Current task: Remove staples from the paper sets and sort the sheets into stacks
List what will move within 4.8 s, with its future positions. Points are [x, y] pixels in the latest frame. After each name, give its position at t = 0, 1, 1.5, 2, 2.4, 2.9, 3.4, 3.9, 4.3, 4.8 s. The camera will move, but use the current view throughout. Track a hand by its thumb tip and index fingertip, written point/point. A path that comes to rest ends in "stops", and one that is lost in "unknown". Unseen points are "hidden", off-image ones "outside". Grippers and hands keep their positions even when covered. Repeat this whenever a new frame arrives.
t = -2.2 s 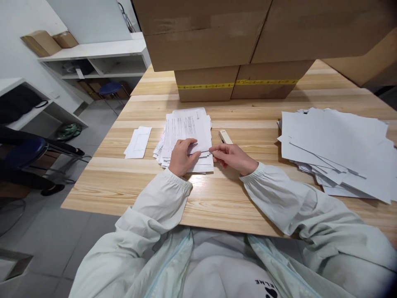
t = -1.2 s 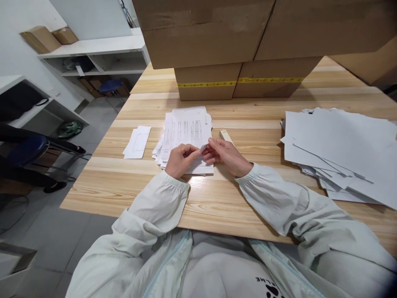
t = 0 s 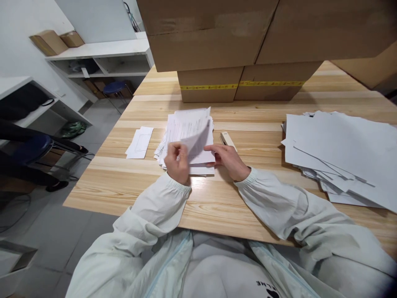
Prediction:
set of printed white sheets: [191, 132] [223, 163] [215, 160] [215, 161] [229, 164] [257, 163] [253, 175] [255, 178] [245, 164] [256, 195]
left hand: [184, 146]/[185, 148] [181, 137]/[200, 139] [200, 149]/[208, 148] [201, 150]/[209, 149] [206, 154]/[217, 155] [220, 171]/[230, 169] [230, 178]/[230, 173] [233, 177]/[234, 177] [226, 170]/[217, 148] [240, 189]/[244, 185]
right hand: [208, 146]/[205, 149] [231, 176]/[228, 171] unknown

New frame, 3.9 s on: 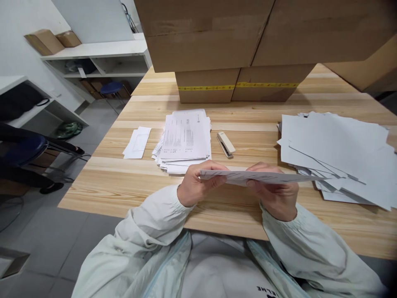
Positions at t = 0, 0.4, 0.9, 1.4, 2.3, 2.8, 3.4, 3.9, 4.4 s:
set of printed white sheets: [251, 176] [242, 164] [252, 194] [261, 186] [251, 186] [251, 191] [249, 195] [345, 151] [326, 145]
left hand: [230, 175]/[230, 176] [223, 169]/[214, 148] [237, 188]/[241, 185] [237, 177]/[243, 172] [231, 177]/[237, 171] [232, 177]/[237, 171] [234, 185]/[235, 186] [216, 156]/[216, 150] [195, 158]/[195, 147]
right hand: [247, 180]/[250, 179] [258, 164]/[251, 168] [259, 170]/[256, 180] [287, 162]/[286, 151] [231, 141]/[218, 139] [210, 135]/[212, 138] [307, 152]/[297, 151] [382, 149]/[363, 152] [376, 146]/[378, 128]

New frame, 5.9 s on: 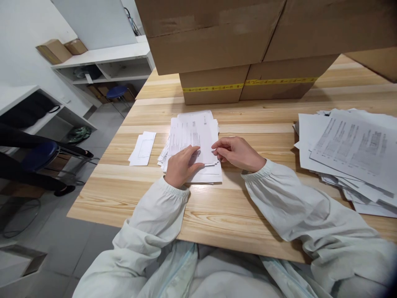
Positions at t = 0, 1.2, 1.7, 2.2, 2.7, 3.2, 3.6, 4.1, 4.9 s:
set of printed white sheets: [192, 138] [192, 140] [191, 141] [192, 142] [195, 139] [198, 143] [204, 145] [243, 166] [243, 197]
left hand: [202, 164]/[199, 149] [180, 148]/[179, 130] [199, 160]/[199, 147] [200, 161]/[199, 147] [192, 155]/[197, 149] [199, 164]/[207, 155] [207, 170]/[216, 164] [181, 152]/[202, 141] [225, 186]/[234, 173]
right hand: [217, 150]/[212, 151] [218, 156]/[213, 152] [218, 147]/[215, 145] [216, 144]/[214, 141] [214, 129]/[210, 139] [219, 135]/[229, 121] [223, 121]/[223, 149] [269, 165]/[258, 160] [272, 179]/[259, 183]

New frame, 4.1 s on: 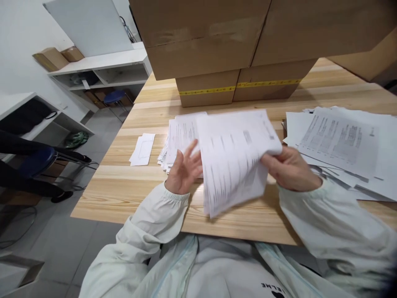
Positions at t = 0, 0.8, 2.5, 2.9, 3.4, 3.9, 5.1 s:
set of printed white sheets: [236, 160] [238, 184] [234, 169] [239, 172] [267, 185] [262, 184] [275, 206]
left hand: [180, 148]/[199, 139] [220, 177]/[229, 167] [216, 164]/[219, 160] [214, 163]/[221, 161] [234, 183]/[240, 161] [239, 179]/[242, 174] [251, 198]/[242, 178]
right hand: [257, 157]/[249, 154] [261, 170]/[251, 175] [294, 150]/[297, 158] [256, 163]/[262, 164] [264, 179]/[270, 177] [263, 177]/[264, 172] [274, 183]/[268, 181]

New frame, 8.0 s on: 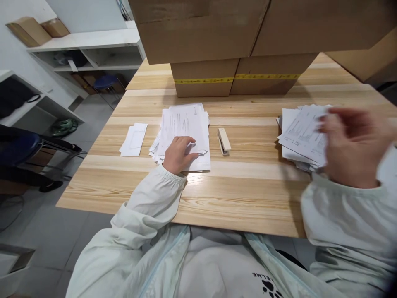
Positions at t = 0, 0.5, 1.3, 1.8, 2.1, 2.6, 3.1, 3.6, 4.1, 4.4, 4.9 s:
left hand: [195, 154]/[194, 144] [193, 151]/[192, 141] [192, 150]/[193, 140] [192, 150]/[193, 141] [194, 151]/[193, 141] [194, 145]/[192, 148] [190, 149]/[192, 150] [178, 139]/[184, 130] [190, 148]/[192, 143] [192, 150]/[192, 142] [186, 142]/[190, 140]
right hand: [298, 121]/[292, 117] [199, 152]/[200, 142] [199, 153]/[200, 142] [200, 154]/[200, 144] [200, 149]/[200, 143] [201, 148]/[202, 142] [202, 150]/[202, 142] [203, 152]/[205, 144] [202, 150]/[205, 144] [201, 148]/[204, 144] [206, 140]/[205, 136]

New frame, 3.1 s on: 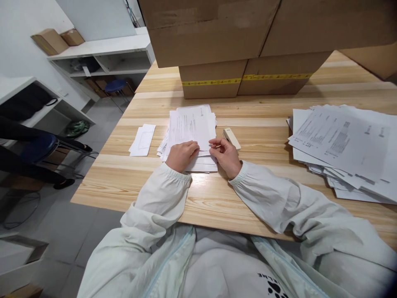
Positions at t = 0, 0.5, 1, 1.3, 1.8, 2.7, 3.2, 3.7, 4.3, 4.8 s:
set of printed white sheets: [190, 131] [191, 132] [192, 130] [192, 131] [193, 133] [216, 140] [236, 175] [231, 165] [227, 163] [228, 164]
left hand: [197, 149]/[199, 151] [186, 140]/[192, 131] [197, 148]/[199, 143] [200, 151]/[199, 143] [195, 142]/[198, 140] [204, 156]/[206, 137] [194, 143]/[228, 150] [211, 150]/[224, 151] [208, 148]/[222, 149] [205, 147]/[220, 148]
right hand: [209, 150]/[209, 143] [211, 152]/[213, 144] [210, 150]/[212, 145] [209, 148]/[212, 145] [214, 140]/[213, 137] [225, 133]/[226, 132] [246, 172]/[241, 172] [311, 141]/[298, 158] [292, 143]/[291, 156] [284, 150]/[281, 166]

